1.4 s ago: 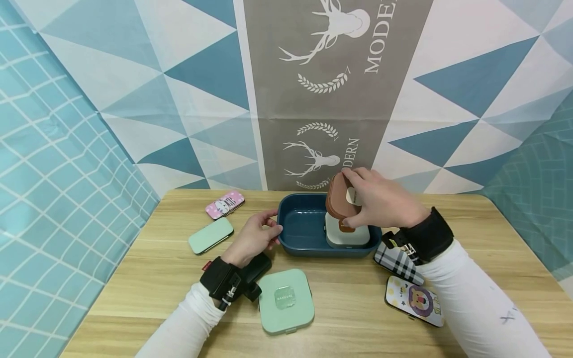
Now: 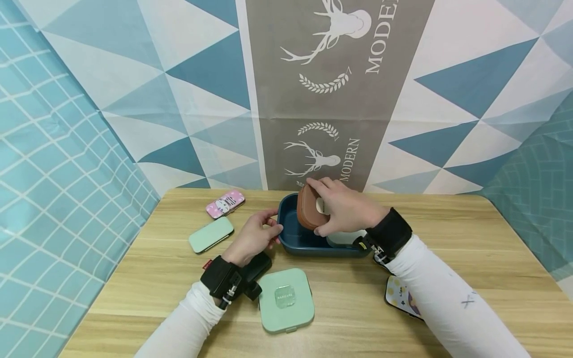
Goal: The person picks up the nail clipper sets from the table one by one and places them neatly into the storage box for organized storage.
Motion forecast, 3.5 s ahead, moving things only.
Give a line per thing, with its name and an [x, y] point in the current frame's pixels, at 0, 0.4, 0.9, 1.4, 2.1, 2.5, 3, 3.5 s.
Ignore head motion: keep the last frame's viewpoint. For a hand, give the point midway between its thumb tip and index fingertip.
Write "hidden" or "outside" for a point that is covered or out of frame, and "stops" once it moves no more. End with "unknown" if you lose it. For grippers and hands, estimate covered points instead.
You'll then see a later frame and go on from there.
brown square nail clipper case: [315, 208] [309, 212] [304, 215] [303, 219] [301, 222] stops
right hand: [306, 206] [300, 210] [294, 214] [292, 217] [288, 220] [289, 221] [289, 225] [290, 226]

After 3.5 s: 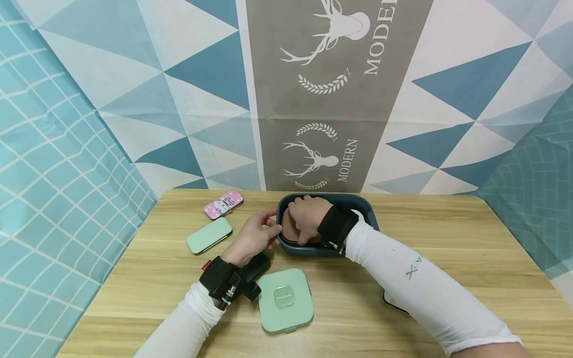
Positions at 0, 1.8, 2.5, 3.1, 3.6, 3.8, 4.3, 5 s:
right hand: [289, 227] [291, 229] [296, 224] [307, 214] [322, 211] [326, 211] [336, 211] [349, 215]

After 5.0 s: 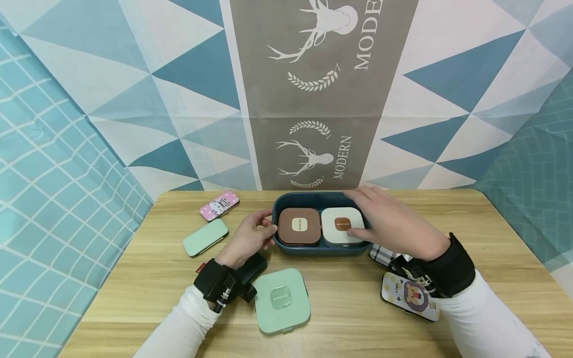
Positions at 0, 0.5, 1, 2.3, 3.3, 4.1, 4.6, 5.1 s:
right hand: [343, 213] [356, 216] [370, 220] [386, 250] [379, 260] [379, 258] stops

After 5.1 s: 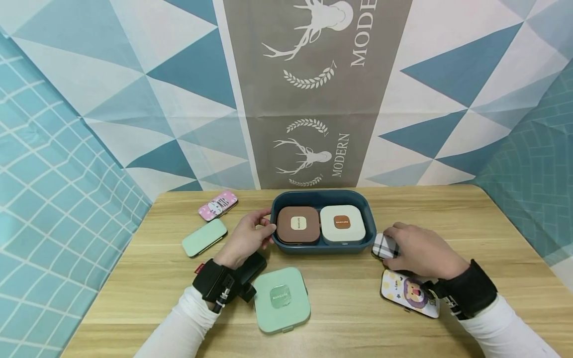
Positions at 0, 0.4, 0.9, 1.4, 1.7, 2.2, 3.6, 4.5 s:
plaid nail clipper case: [393, 250] [396, 245] [401, 241] [402, 238] [403, 236] [404, 233] [397, 221] [386, 213]
right hand: [382, 254] [386, 249] [389, 245] [392, 242] [393, 240] [395, 236] [388, 224] [377, 216]

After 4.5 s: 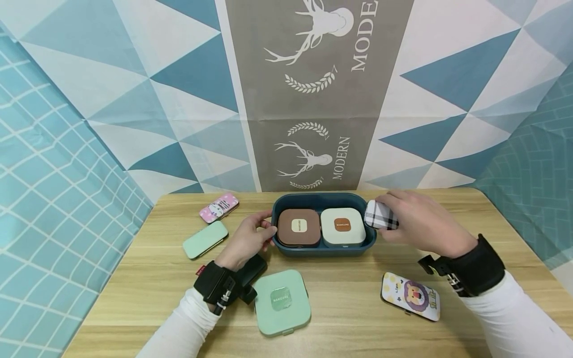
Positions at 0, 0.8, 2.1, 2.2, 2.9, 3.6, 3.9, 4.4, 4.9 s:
plaid nail clipper case: [387, 216] [374, 210] [356, 204] [355, 204] [350, 203] [343, 205] [341, 207] stops
right hand: [378, 219] [363, 212] [344, 206] [344, 206] [337, 206] [330, 210] [328, 210] [327, 214] [327, 216]

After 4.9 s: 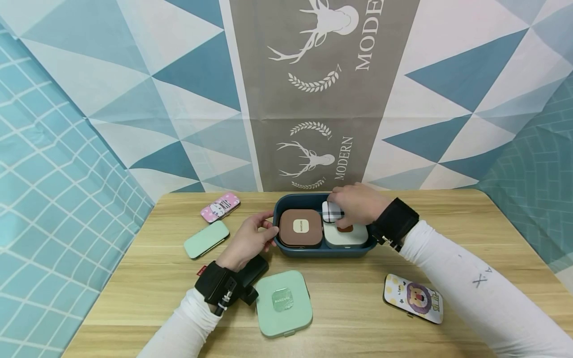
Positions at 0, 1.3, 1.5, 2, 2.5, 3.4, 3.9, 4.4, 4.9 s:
right hand: [329, 216] [329, 218] [330, 218] [330, 219] [333, 219] [341, 214] [349, 216] [361, 223] [369, 232]

